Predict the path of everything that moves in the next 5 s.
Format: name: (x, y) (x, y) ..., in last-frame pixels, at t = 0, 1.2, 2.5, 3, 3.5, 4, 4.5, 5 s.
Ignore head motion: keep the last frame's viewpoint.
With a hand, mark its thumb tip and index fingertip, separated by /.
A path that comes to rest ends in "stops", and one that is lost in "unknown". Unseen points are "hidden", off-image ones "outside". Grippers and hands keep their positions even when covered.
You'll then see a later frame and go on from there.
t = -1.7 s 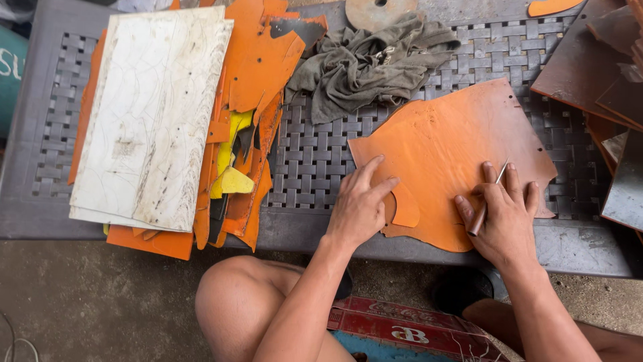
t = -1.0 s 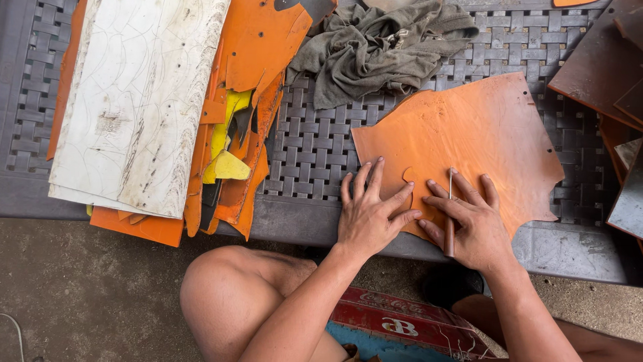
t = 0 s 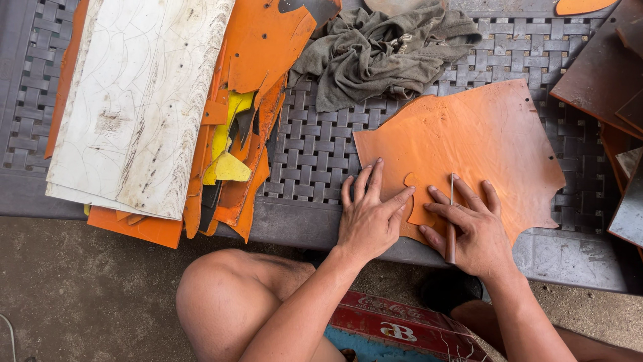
awl with brown wooden handle: (451, 222) (450, 223) (472, 175) (475, 257) (460, 260) (451, 262) (534, 193) (417, 168)
left hand: (405, 207)/(412, 193) (398, 207)/(414, 193) (410, 214)/(416, 191) (416, 209)/(412, 207) (419, 199)/(416, 208) (421, 212)/(421, 208) (443, 218)/(443, 222) (444, 229)/(441, 228)
right hand: (422, 229)/(428, 207) (420, 232)/(428, 209) (449, 162)/(436, 175) (455, 233)/(447, 248) (439, 235)/(424, 238) (434, 237)/(432, 246) (495, 165)/(472, 180) (392, 180)/(406, 198)

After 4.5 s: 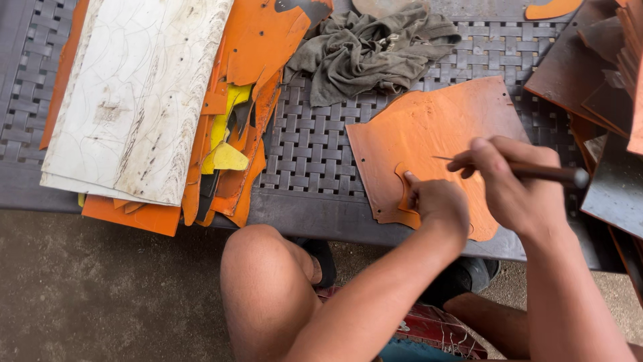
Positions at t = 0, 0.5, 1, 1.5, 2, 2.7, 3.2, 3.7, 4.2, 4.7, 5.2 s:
awl with brown wooden handle: (517, 169) (410, 158) (386, 181) (475, 191) (443, 207) (446, 209) (445, 210) (444, 210) (443, 209) (448, 206) (446, 211)
left hand: (435, 207)/(435, 211) (437, 218)/(433, 217) (433, 215)/(427, 211) (441, 211)/(435, 206) (405, 182)/(403, 187) (397, 181)/(393, 189) (394, 181)/(392, 187) (394, 181)/(392, 186) (395, 181)/(391, 184) (412, 199)/(401, 178) (409, 204)/(397, 187)
right hand: (482, 145)/(462, 162) (386, 171)/(400, 188) (367, 173)/(386, 172) (445, 177)/(438, 171) (417, 213)/(425, 198) (419, 214)/(427, 198) (418, 215)/(426, 197) (416, 216)/(424, 198) (415, 215)/(423, 197) (421, 211)/(431, 195) (422, 210)/(430, 199)

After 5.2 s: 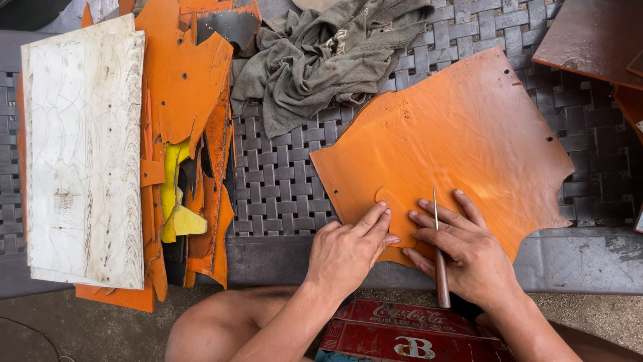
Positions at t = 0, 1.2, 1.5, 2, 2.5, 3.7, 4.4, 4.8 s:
awl with brown wooden handle: (439, 253) (436, 252) (435, 252) (437, 252) (472, 245) (507, 241) (370, 194) (381, 196)
left hand: (396, 242)/(383, 218) (394, 243)/(382, 221) (394, 243)/(381, 221) (396, 244)/(382, 221) (396, 243)/(382, 219) (397, 235)/(399, 234) (438, 246)/(422, 222) (440, 251)/(425, 230)
right hand: (409, 253)/(418, 238) (407, 253)/(416, 238) (406, 253)/(415, 238) (407, 254)/(418, 239) (440, 235)/(444, 228) (488, 212)/(464, 209) (344, 216)/(371, 230) (354, 219)/(383, 232)

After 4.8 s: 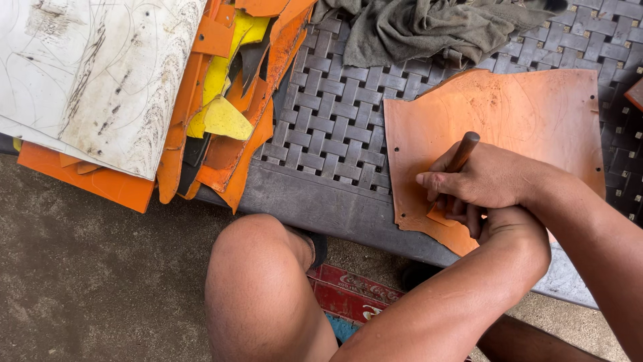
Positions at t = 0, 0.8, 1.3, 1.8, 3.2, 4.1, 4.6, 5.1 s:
small orange fin-shaped template: (440, 212) (440, 212) (440, 212) (440, 212) (466, 189) (473, 172) (478, 172) (481, 170)
awl with brown wooden handle: (455, 164) (475, 143) (456, 125) (594, 153) (507, 224) (504, 212) stops
left hand: (485, 232)/(471, 209) (482, 229)/(467, 213) (480, 222)/(461, 208) (471, 236)/(454, 223) (452, 205)/(451, 168) (454, 192)/(451, 162) (449, 188)/(451, 162) (431, 187)/(449, 159)
right hand: (417, 179)/(437, 201) (433, 154)/(455, 164) (423, 131)/(443, 154) (538, 132)/(522, 144) (459, 234)/(481, 187) (461, 210)/(478, 175) stops

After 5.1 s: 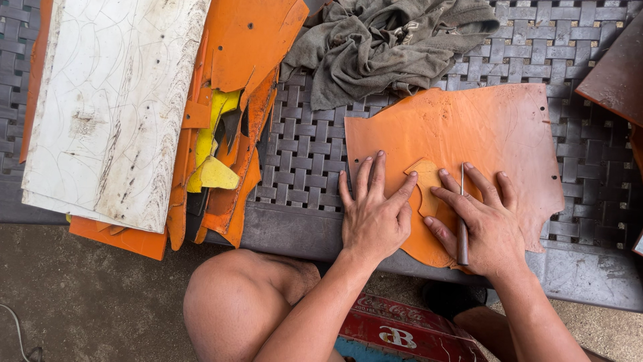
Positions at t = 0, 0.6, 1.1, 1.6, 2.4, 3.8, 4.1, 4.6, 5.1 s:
awl with brown wooden handle: (462, 218) (462, 219) (482, 128) (488, 162) (455, 279) (438, 158) (427, 161) (426, 165) (424, 143)
left hand: (402, 205)/(414, 179) (418, 206)/(425, 184) (417, 205)/(417, 182) (411, 210)/(420, 185) (424, 187)/(422, 195) (454, 221)/(446, 214) (452, 220)/(443, 212) (450, 217)/(440, 206) (447, 217)/(436, 203)
right hand: (427, 220)/(435, 188) (432, 223)/(437, 189) (455, 119)/(447, 145) (460, 146)/(452, 166) (437, 255)/(435, 240) (405, 176)/(413, 187) (406, 179)/(416, 192) (400, 185)/(416, 199) (393, 160)/(406, 167)

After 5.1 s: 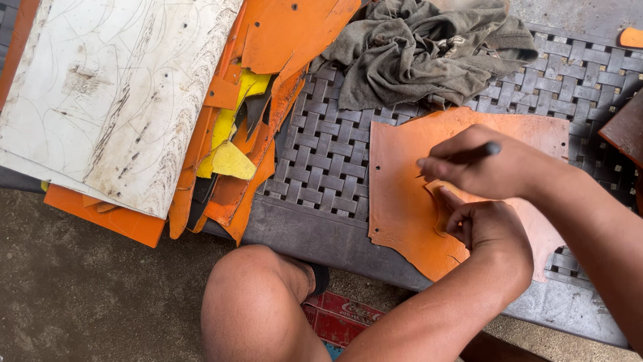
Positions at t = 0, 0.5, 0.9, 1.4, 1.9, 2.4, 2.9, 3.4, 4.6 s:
small orange fin-shaped template: (440, 204) (440, 204) (440, 204) (434, 212) (413, 224) (429, 226) (468, 208) (484, 200) (482, 200)
awl with brown wooden handle: (460, 158) (476, 141) (464, 142) (636, 283) (562, 269) (550, 265) (516, 253) (511, 244) (513, 246)
left hand: (464, 234)/(453, 219) (458, 238)/(449, 214) (460, 237)/(448, 214) (449, 260)/(430, 238) (391, 238)/(386, 218) (426, 252)/(415, 208) (469, 233)/(470, 197) (470, 221)/(477, 190) (472, 221)/(473, 196)
right hand: (425, 170)/(435, 179) (444, 149)/(442, 168) (432, 152)/(445, 169) (576, 262)/(579, 249) (540, 258)/(556, 247) (532, 246)/(533, 228) (483, 248)/(490, 231) (475, 238)/(489, 213) (475, 237)/(488, 217)

